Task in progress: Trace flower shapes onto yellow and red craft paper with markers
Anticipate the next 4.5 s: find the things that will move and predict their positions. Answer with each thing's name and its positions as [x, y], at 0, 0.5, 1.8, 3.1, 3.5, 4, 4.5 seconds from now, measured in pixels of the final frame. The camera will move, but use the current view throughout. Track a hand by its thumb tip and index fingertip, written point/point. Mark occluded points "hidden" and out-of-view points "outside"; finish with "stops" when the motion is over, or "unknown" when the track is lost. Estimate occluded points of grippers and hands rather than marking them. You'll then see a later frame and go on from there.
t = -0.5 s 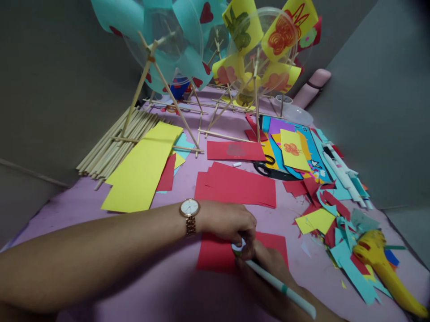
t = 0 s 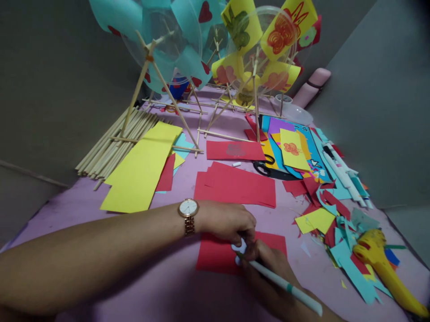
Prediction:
white marker with green tip and band: [279, 281] [282, 281] [297, 290] [297, 289] [290, 283] [286, 284] [286, 288]
right hand: [247, 259]/[251, 269] [250, 258]/[252, 269] [255, 260]/[260, 273] [257, 261]/[259, 274] [255, 258]/[258, 273] stops

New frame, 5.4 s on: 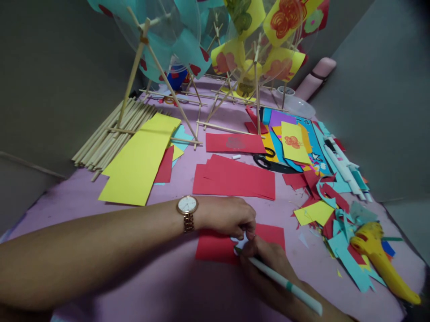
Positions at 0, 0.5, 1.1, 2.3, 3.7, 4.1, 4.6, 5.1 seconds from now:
white marker with green tip and band: [279, 279] [279, 283] [281, 287] [282, 290] [285, 288] [280, 286] [282, 287] [287, 286]
left hand: [240, 236]/[249, 244] [240, 242]/[252, 245] [240, 242]/[251, 244] [240, 247]/[254, 245] stops
right hand: [246, 250]/[250, 267] [247, 253]/[249, 269] [248, 259]/[249, 272] [254, 264]/[251, 273] [252, 259]/[251, 273] [249, 258]/[250, 271] [251, 261]/[251, 273] [256, 262]/[254, 272]

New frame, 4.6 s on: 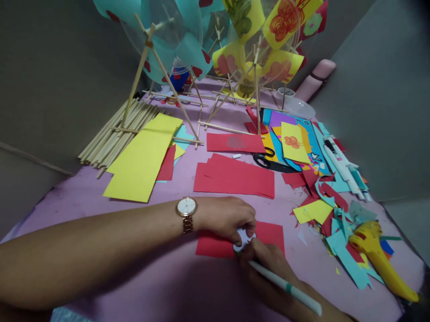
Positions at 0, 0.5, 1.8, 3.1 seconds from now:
white marker with green tip and band: [279, 282] [284, 281] [293, 267] [309, 266]
right hand: [249, 257]/[249, 268] [255, 258]/[253, 267] [255, 254]/[263, 264] [271, 237]/[272, 245]

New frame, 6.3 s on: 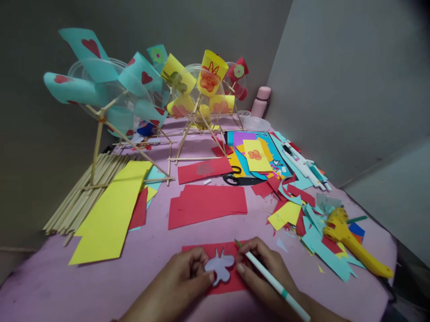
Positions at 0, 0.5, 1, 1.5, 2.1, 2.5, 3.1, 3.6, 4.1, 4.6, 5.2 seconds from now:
white marker with green tip and band: [273, 282] [270, 281] [273, 281] [268, 273] [265, 277] [265, 277] [263, 276] [266, 279] [267, 282] [264, 281] [264, 278]
small white flower-shaped paper template: [220, 267] [225, 267] [214, 275] [211, 264] stops
left hand: [220, 272]/[210, 279] [215, 266]/[211, 278] [204, 273]/[196, 290] [216, 276]/[224, 267] [228, 286]/[229, 272] [226, 284]/[228, 274] [226, 284]/[229, 274] [226, 284]/[229, 275] [225, 282]/[229, 276] [226, 286]/[230, 278] [225, 287]/[229, 276]
right hand: [238, 267]/[239, 261] [239, 264]/[239, 262] [241, 257]/[241, 261] [237, 256]/[241, 260] [237, 256]/[241, 262] [237, 255]/[241, 261] [237, 254]/[240, 260] [236, 259]/[240, 265] [235, 263]/[238, 271] [235, 260]/[238, 270] [234, 257]/[239, 264]

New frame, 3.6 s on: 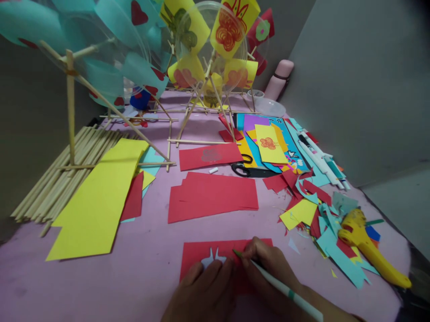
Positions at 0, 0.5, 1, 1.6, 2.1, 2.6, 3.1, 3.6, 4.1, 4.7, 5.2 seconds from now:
white marker with green tip and band: [279, 285] [279, 288] [277, 287] [277, 285] [277, 282] [276, 279] [282, 282] [282, 283] [270, 279] [267, 280] [270, 284]
right hand: [245, 259]/[249, 266] [242, 263]/[245, 272] [243, 261]/[246, 271] [242, 257]/[248, 265] [244, 254]/[248, 263] [245, 252]/[249, 260] [247, 258]/[252, 267] [246, 260]/[249, 266] [238, 255]/[242, 262] [236, 256]/[240, 263] [236, 258]/[241, 267]

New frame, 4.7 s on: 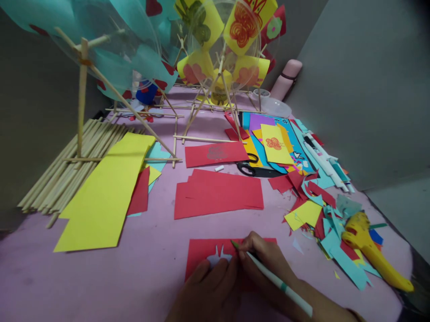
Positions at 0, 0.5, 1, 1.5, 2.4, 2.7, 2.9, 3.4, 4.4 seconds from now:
white marker with green tip and band: [273, 278] [275, 281] [281, 281] [285, 275] [281, 275] [282, 277] [282, 277] [283, 283] [282, 276]
right hand: [241, 253]/[245, 260] [241, 255]/[246, 264] [244, 256]/[249, 266] [252, 252]/[254, 259] [250, 251]/[252, 258] [249, 252]/[253, 263] [250, 253]/[253, 262] [248, 258]/[253, 267] [249, 252]/[253, 259]

